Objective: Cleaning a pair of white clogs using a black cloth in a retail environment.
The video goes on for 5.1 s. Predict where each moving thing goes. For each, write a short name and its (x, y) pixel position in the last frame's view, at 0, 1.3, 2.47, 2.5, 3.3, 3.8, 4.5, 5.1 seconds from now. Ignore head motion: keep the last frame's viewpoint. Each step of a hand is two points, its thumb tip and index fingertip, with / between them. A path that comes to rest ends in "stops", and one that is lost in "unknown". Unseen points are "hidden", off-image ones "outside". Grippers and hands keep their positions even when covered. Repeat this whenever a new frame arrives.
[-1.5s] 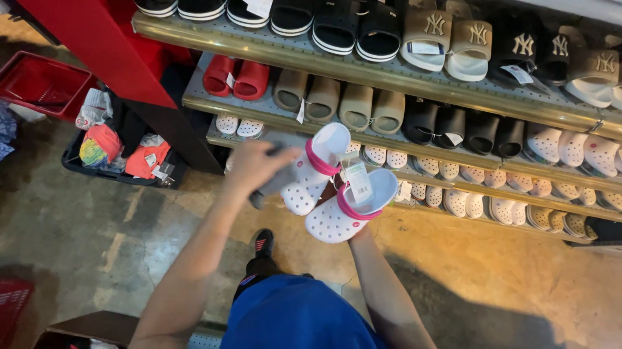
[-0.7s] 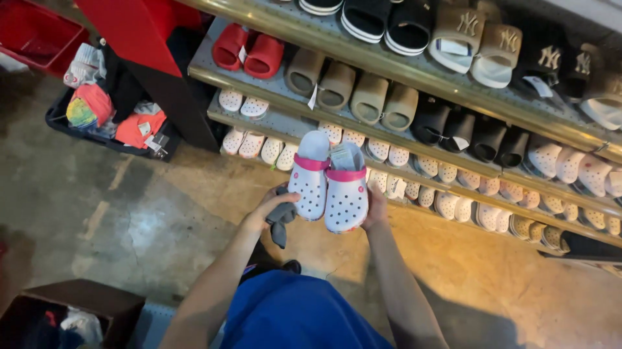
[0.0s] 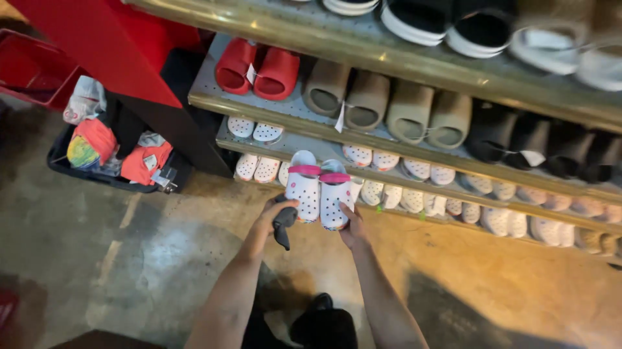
white clogs with pink straps: (320, 192) (327, 152) (307, 141) stops
white clogs with pink straps: (371, 157) (371, 157) (380, 156) (381, 155) (400, 152) (406, 180) (408, 220) (410, 176)
black cloth: (284, 223) (310, 173) (361, 179) (361, 178) (365, 183) (357, 224) (338, 259) (334, 233)
left hand: (295, 202)/(297, 199) (314, 155)/(302, 149) (362, 155)/(347, 157) (363, 152)/(347, 154) (371, 163)/(367, 159) (363, 199)/(362, 200) (351, 226)/(349, 219) (346, 192)/(338, 182)
right hand: (341, 206)/(342, 195) (336, 163)/(350, 158) (384, 167)/(405, 168) (386, 164)/(408, 166) (397, 168)/(397, 166) (395, 207)/(396, 205) (387, 240)/(387, 232) (395, 202)/(398, 191)

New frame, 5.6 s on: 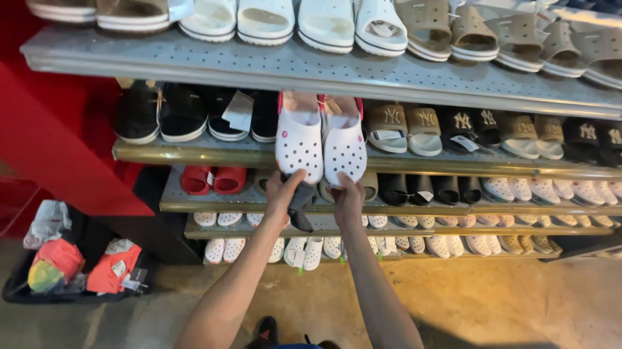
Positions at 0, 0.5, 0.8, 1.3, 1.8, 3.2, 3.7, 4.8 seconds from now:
black cloth: (300, 205) (290, 200) (324, 142) (362, 146) (353, 145) (337, 137) (336, 148) (290, 125)
left hand: (302, 173)/(297, 169) (290, 163)/(291, 168) (342, 133)/(325, 122) (350, 165)/(365, 146) (342, 153)/(353, 141) (324, 146)/(336, 127) (322, 151)/(334, 138) (281, 122)/(284, 103)
right hand: (343, 175)/(343, 169) (360, 167)/(328, 150) (352, 171)/(328, 156) (353, 171)/(330, 155) (347, 170)/(324, 157) (344, 156)/(368, 145) (325, 125)/(327, 115) (291, 108)/(293, 107)

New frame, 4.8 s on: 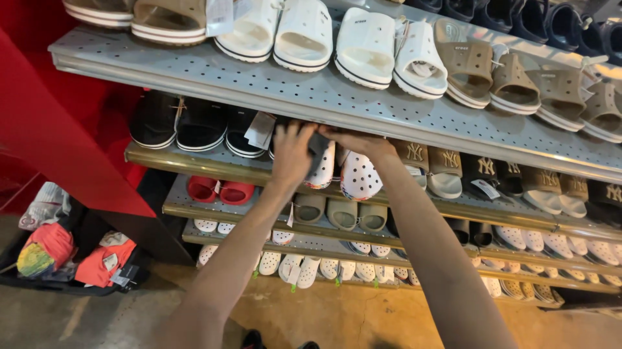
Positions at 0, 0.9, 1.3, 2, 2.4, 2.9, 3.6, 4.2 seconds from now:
white clogs with pink straps: (342, 167) (347, 179) (354, 209) (364, 275) (366, 287) (373, 280) (395, 275) (381, 287)
black cloth: (317, 148) (314, 154) (323, 184) (358, 257) (357, 270) (372, 301) (366, 320) (400, 284)
left hand: (308, 144)/(314, 125) (308, 155)/(307, 143) (310, 191)/(321, 178) (355, 270)/(363, 264) (365, 313)/(373, 309) (379, 326)/(390, 314) (361, 334)/(373, 326) (387, 288)/(402, 281)
right hand: (321, 131)/(322, 129) (326, 169)/(347, 148) (344, 220)/(351, 208) (371, 263)/(365, 267) (388, 270)/(364, 279) (417, 281)/(380, 278) (436, 282)/(413, 264) (410, 292)/(385, 284)

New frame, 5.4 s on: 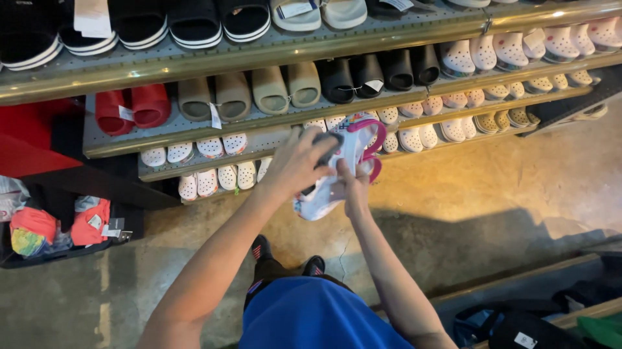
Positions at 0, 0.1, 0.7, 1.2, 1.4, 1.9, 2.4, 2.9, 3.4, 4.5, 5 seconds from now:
white clogs with pink straps: (338, 165) (343, 162) (336, 169) (326, 174) (324, 178) (334, 172) (338, 162) (331, 166) (321, 178) (316, 191) (328, 175)
black cloth: (326, 148) (322, 167) (304, 146) (314, 150) (306, 113) (326, 135) (335, 169) (322, 175) (320, 190) (335, 133) (306, 115)
left hand: (328, 168)/(334, 146) (322, 185)/(331, 180) (309, 150)/(307, 141) (315, 155)/(317, 140) (309, 118)/(305, 102) (325, 142)/(329, 124) (332, 177)/(342, 166) (313, 178)/(321, 176) (342, 176)/(348, 170) (328, 137)/(341, 137) (306, 113)/(315, 98)
right hand: (342, 162)/(336, 162) (344, 160)/(339, 160) (323, 181)/(331, 172) (309, 198)/(318, 180) (307, 204)/(321, 186) (310, 203)/(321, 180) (319, 191)/(330, 168) (313, 205)/(321, 179) (311, 214)/(314, 192) (309, 228)/(315, 210) (328, 214)/(332, 194)

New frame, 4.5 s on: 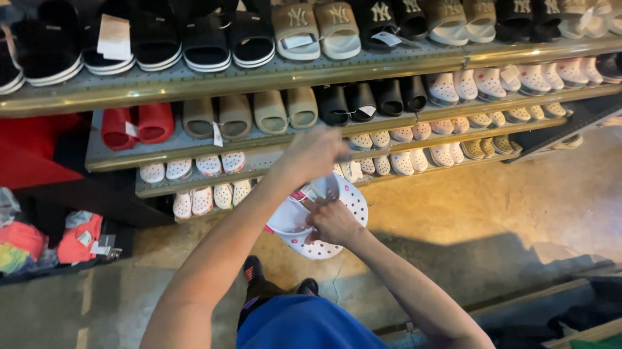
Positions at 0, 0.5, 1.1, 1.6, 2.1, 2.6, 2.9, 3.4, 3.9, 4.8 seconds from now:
white clogs with pink straps: (319, 208) (331, 193) (334, 195) (333, 194) (353, 179) (351, 180) (346, 182) (339, 171) (350, 162) (314, 208)
black cloth: (340, 153) (313, 136) (310, 190) (324, 131) (303, 155) (326, 173) (326, 169) (340, 183) (307, 197) (290, 241)
left hand: (333, 157)/(345, 158) (313, 134)/(321, 121) (324, 175)/(338, 173) (314, 139)/(330, 131) (299, 161)/(314, 155) (310, 178)/(311, 177) (318, 165)/(328, 165) (335, 187)/(339, 176) (302, 208)/(309, 201) (300, 215)/(296, 206)
right hand: (310, 244)/(317, 227) (330, 230)/(334, 211) (329, 233)/(333, 218) (335, 232)/(340, 219) (349, 213)/(349, 192) (337, 212)/(341, 191) (330, 206)/(339, 186) (344, 177)/(339, 173) (368, 162)/(358, 156) (318, 222)/(306, 207)

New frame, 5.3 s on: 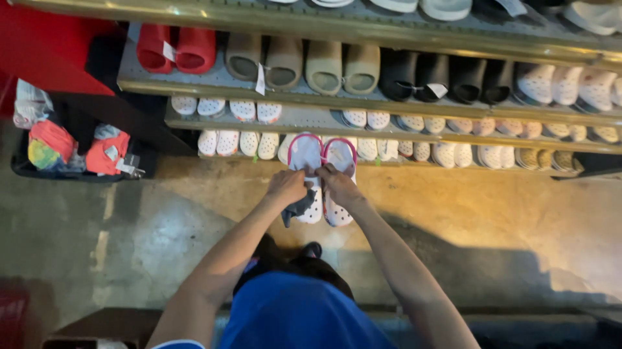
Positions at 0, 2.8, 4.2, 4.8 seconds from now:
black cloth: (297, 206) hidden hidden (346, 121)
right hand: (327, 185)/(316, 173) (355, 110)/(357, 108) unknown

